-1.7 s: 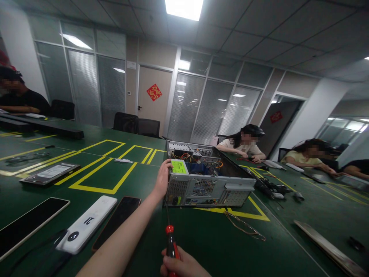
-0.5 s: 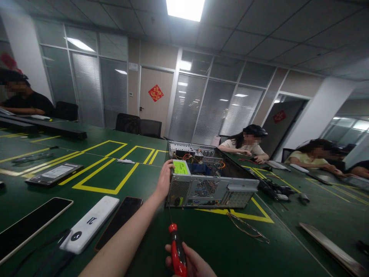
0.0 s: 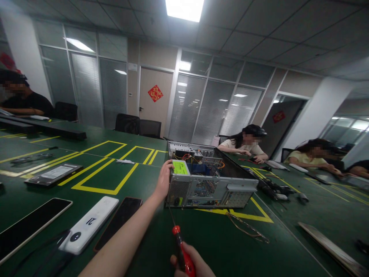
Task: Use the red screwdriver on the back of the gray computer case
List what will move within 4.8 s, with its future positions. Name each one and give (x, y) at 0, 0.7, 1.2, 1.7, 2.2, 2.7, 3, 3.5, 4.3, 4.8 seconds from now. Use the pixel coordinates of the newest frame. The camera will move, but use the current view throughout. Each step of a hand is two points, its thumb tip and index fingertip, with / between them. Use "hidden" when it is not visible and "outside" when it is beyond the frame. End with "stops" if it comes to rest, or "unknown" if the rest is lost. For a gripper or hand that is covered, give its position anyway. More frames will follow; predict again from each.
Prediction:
right hand: (175, 239)/(173, 260) (175, 237)/(172, 254) (174, 241)/(168, 253) (174, 238)/(167, 251) (175, 237)/(171, 254) (174, 239)/(172, 256) (176, 237)/(168, 250) (177, 235)/(170, 250) (175, 238)/(172, 253) (171, 237)/(167, 254)

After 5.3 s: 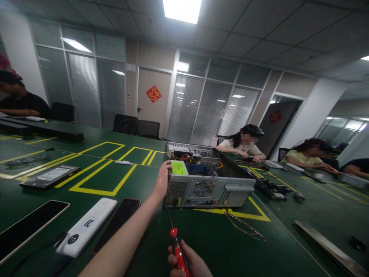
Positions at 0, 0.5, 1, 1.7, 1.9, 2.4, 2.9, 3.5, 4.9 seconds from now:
red and black screwdriver: (176, 244) (177, 244) (175, 246) (188, 227) (186, 228) (187, 227) (186, 228) (180, 225) (179, 224)
right hand: (173, 237)/(169, 249) (171, 239)/(172, 258) (173, 238)/(169, 252) (194, 224)/(182, 232) (192, 224)/(180, 233) (192, 224)/(181, 232) (192, 224)/(180, 232) (190, 248)/(173, 225) (188, 242)/(169, 235)

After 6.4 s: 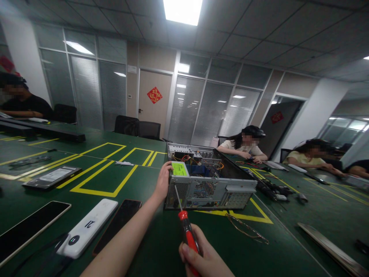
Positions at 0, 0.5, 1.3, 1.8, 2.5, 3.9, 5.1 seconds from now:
red and black screwdriver: (186, 227) (191, 220) (192, 222) (186, 227) (188, 227) stops
right hand: (180, 245)/(178, 226) (194, 239)/(186, 223) (194, 228)/(189, 233) (190, 230)/(185, 253) (188, 225)/(182, 239) (191, 221)/(181, 231) (191, 224)/(184, 238)

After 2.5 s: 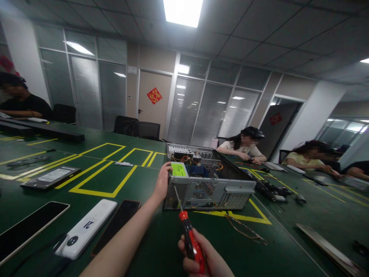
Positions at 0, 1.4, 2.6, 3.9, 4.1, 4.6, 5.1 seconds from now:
right hand: (187, 226)/(181, 240) (190, 221)/(180, 232) (190, 225)/(183, 238) (186, 225)/(183, 238) (186, 225)/(182, 238) (186, 227)/(177, 238) (189, 228)/(182, 247)

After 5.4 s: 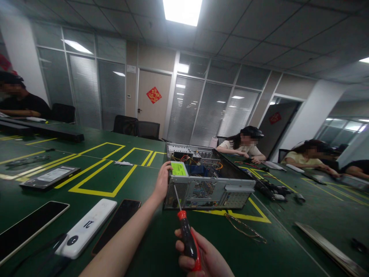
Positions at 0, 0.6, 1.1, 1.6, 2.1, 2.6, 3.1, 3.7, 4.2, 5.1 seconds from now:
red and black screwdriver: (185, 227) (189, 227) (194, 224) (196, 240) (194, 248) (195, 247) (195, 247) (194, 248) (193, 248) (191, 243)
right hand: (191, 227)/(177, 232) (191, 223)/(183, 233) (200, 220)/(189, 227) (198, 236)/(188, 248) (195, 243)/(187, 254) (195, 243)/(187, 253) (196, 244)/(187, 254) (198, 243)/(187, 254) (190, 241)/(185, 254) (195, 246)/(185, 249)

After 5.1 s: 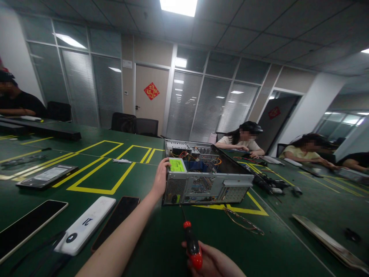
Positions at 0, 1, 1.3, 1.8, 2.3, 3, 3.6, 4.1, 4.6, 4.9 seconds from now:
red and black screwdriver: (190, 237) (191, 235) (196, 237) (192, 240) (204, 232) (194, 236) (199, 235) (197, 236) (197, 239) (193, 241)
right hand: (195, 240)/(185, 242) (199, 244)/(189, 242) (196, 235)/(192, 244) (202, 257)/(188, 233) (206, 243)/(200, 227) (200, 253)/(191, 232) (201, 245)/(197, 224) (204, 251)/(196, 230) (196, 233)/(193, 246) (191, 238)/(186, 248)

